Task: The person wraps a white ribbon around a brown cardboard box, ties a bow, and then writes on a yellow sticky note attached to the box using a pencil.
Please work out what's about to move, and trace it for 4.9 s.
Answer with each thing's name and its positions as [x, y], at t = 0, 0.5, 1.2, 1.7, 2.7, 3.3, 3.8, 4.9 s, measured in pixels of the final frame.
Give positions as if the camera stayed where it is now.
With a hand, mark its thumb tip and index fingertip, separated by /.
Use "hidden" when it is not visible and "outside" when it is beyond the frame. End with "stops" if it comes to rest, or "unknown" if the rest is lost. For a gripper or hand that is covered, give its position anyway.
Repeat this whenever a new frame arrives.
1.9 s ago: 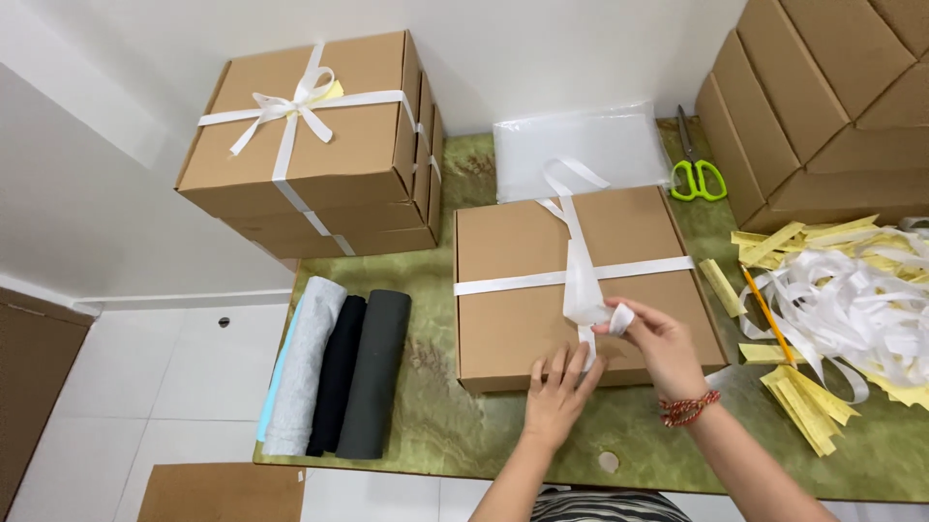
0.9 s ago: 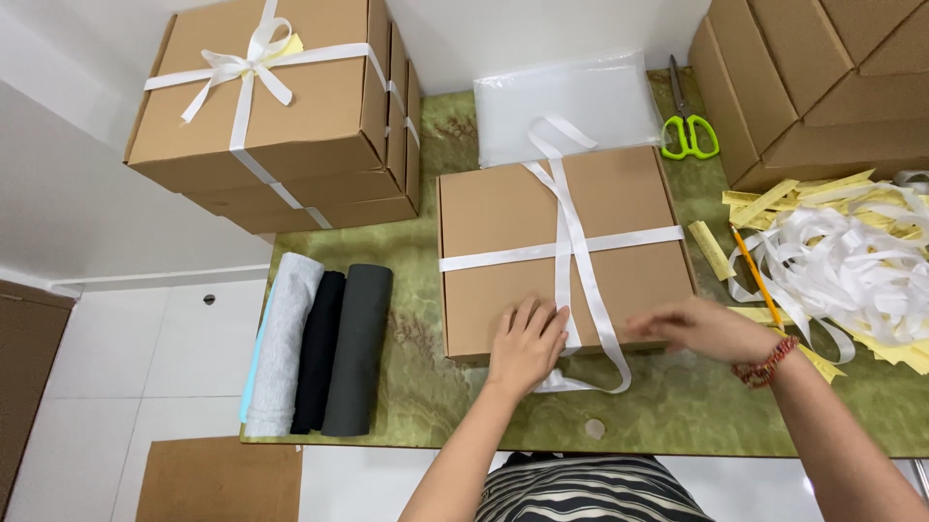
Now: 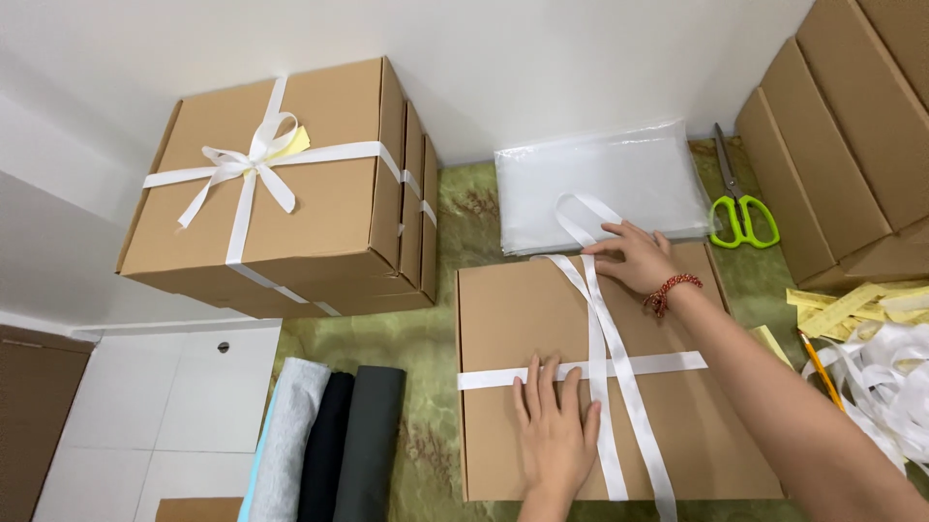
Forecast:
brown cardboard box: [602, 377] [599, 375] [612, 408] [624, 429] [622, 424] [616, 420] [617, 410] [621, 410]
white satin ribbon: [605, 360] [609, 362] [622, 400] [629, 419] [616, 417] [616, 413] [619, 404] [623, 411]
left hand: [595, 401]/[577, 375] [596, 403]/[577, 376] [611, 438]/[617, 410] [619, 460]/[625, 433] [484, 442]/[467, 411] [472, 444]/[470, 428] [474, 424]/[470, 406] [635, 508]/[605, 472]
right hand: [594, 264]/[583, 256] [598, 251]/[592, 250] [618, 276]/[604, 277] [631, 312]/[618, 293] [766, 386]/[770, 374] [763, 407]/[764, 399] [769, 408]/[774, 403] [623, 310]/[611, 279]

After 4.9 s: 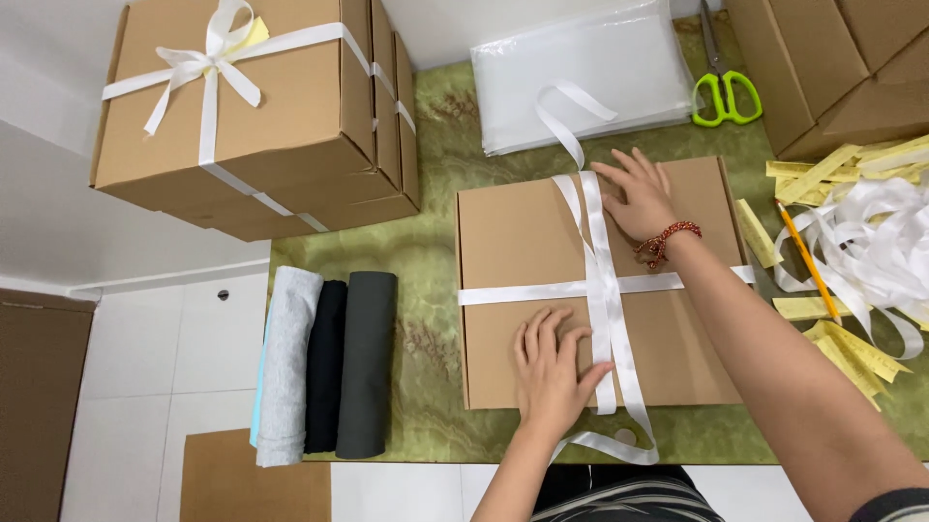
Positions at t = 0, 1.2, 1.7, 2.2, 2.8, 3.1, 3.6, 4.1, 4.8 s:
brown cardboard box: [601, 286] [607, 297] [609, 292] [602, 262] [597, 259] [600, 266] stops
white satin ribbon: [602, 286] [606, 292] [608, 286] [598, 252] [610, 248] [639, 261] [639, 267] [630, 244] [590, 232]
left hand: [612, 362]/[585, 335] [609, 336]/[594, 341] [608, 323]/[599, 329] [590, 289]/[585, 290] [588, 290]/[570, 262] [652, 290]/[660, 294] [662, 222]/[658, 198] [664, 72]/[658, 37] [568, 197]/[576, 186]
right hand: [603, 194]/[591, 165] [607, 181]/[599, 182] [605, 175]/[597, 177] [599, 144]/[588, 146] [622, 209]/[615, 192] [651, 238]/[652, 192] [681, 237]/[649, 226] [623, 298]/[622, 291] [611, 171]/[611, 177]

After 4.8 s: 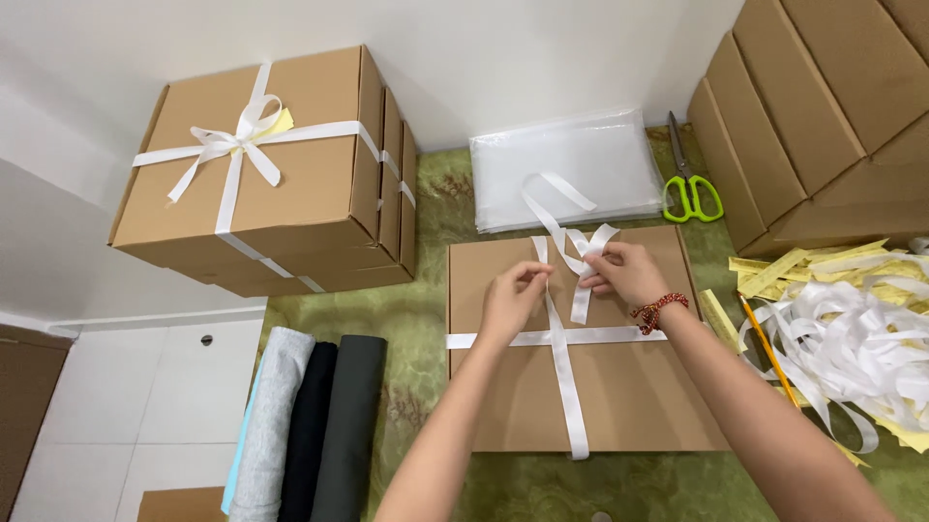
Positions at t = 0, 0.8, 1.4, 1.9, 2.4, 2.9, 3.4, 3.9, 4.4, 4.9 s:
white satin ribbon: [566, 312] [577, 329] [591, 357] [575, 396] [582, 360] [570, 351] [570, 354] [570, 360] [578, 377] [582, 367]
left hand: [546, 280]/[554, 271] [586, 364]/[579, 362] [625, 442]/[620, 433] [532, 358]/[543, 347] [550, 378]/[558, 371] [538, 383]/[538, 371] [556, 374]/[546, 361] [578, 460]/[562, 439] [561, 378]/[560, 366] [589, 466]/[562, 438]
right hand: [586, 257]/[586, 261] [592, 324]/[588, 301] [614, 373]/[603, 362] [603, 476]/[585, 486] [626, 467]/[636, 502] [559, 376]/[557, 385] [582, 431]/[577, 455] [557, 348]/[569, 320] [578, 456]/[592, 448] [556, 352]/[572, 327]

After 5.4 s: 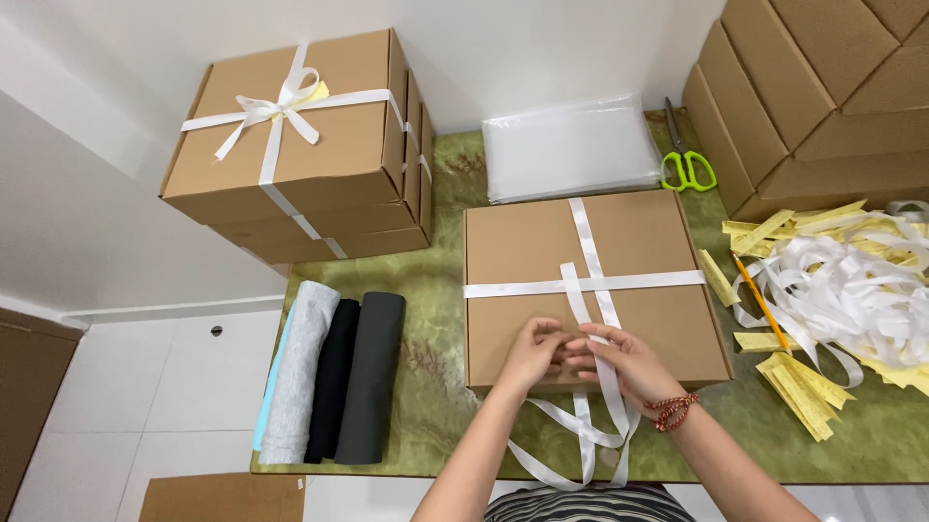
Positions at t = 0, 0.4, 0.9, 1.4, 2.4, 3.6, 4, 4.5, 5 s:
white satin ribbon: [592, 302] [596, 300] [595, 299] [597, 299] [594, 289] [581, 281] stops
left hand: [565, 331]/[556, 323] [579, 334]/[583, 326] [577, 328]/[585, 322] [573, 318]/[582, 311] [551, 280]/[556, 275] [582, 241]/[550, 221] [578, 176]/[575, 177] [576, 234]/[571, 236] [590, 170]/[575, 156]
right hand: [587, 343]/[578, 329] [590, 365]/[576, 357] [592, 361]/[573, 364] [591, 349]/[572, 350] [584, 327]/[569, 335] [578, 192]/[569, 189] [580, 239]/[577, 234] [579, 144]/[579, 145] [569, 230]/[568, 230]

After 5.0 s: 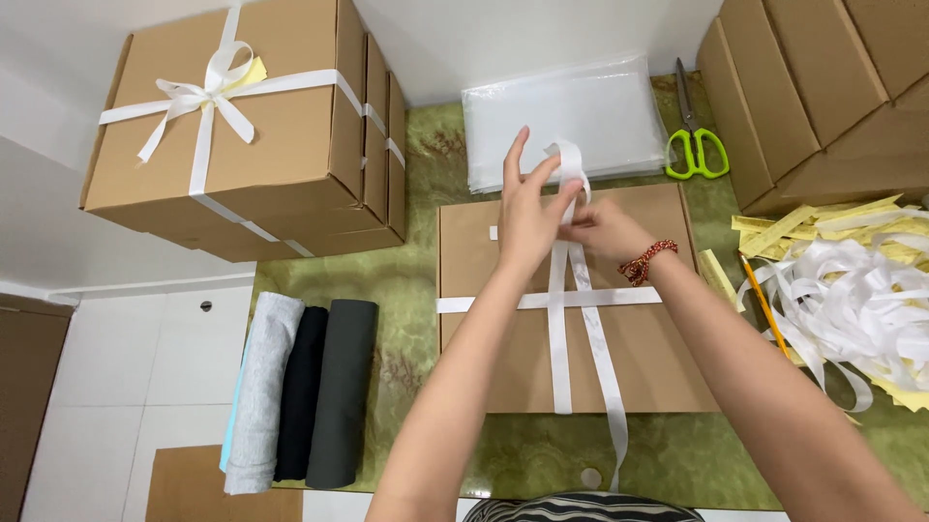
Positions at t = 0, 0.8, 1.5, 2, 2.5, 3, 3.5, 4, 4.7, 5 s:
brown cardboard box: [572, 302] [572, 302] [572, 302] [572, 302] [578, 330] [566, 300] [566, 298] [564, 303] [577, 313] [583, 296]
white satin ribbon: [569, 296] [581, 295] [584, 297] [586, 320] [584, 326] [571, 296] [568, 298] [568, 300] [578, 310] [582, 294]
left hand: [577, 185]/[561, 163] [596, 321]/[591, 326] [605, 335]/[579, 312] [609, 365]/[590, 349] [624, 448]/[616, 398] [600, 414]/[597, 399] [608, 402]/[598, 403] [529, 417]/[555, 371] [548, 424]/[571, 371] [558, 409]/[575, 344]
right hand: [557, 234]/[556, 232] [565, 222]/[563, 216] [580, 219]/[586, 220] [586, 234]/[589, 240] [587, 203]/[581, 210] [597, 202]/[592, 202] [587, 327]/[589, 342] [585, 352]/[581, 359] [589, 375]/[584, 390] [603, 361]/[595, 370]

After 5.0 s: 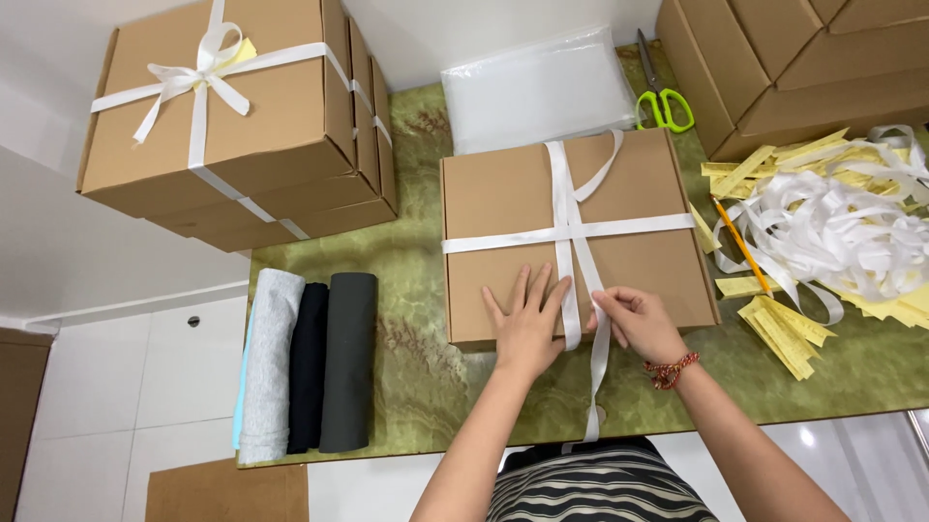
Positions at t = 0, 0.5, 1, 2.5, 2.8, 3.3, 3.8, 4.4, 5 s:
white satin ribbon: [570, 233] [561, 234] [558, 239] [561, 255] [567, 255] [562, 256] [563, 254] [561, 251] [559, 260]
left hand: [558, 346]/[568, 281] [569, 248]/[573, 264] [578, 261]/[573, 265] [533, 270]/[563, 251] [536, 271]/[565, 251] [537, 268]/[565, 258] [536, 268]/[564, 258] [539, 260]/[540, 240] [519, 242]/[516, 252]
right hand: [596, 292]/[589, 303] [574, 331]/[565, 334] [552, 202]/[562, 216] [734, 207]/[726, 201] [737, 236]/[740, 240] [591, 259]/[602, 255] [589, 266]/[590, 273] [631, 256]/[620, 266] [655, 225]/[649, 257]

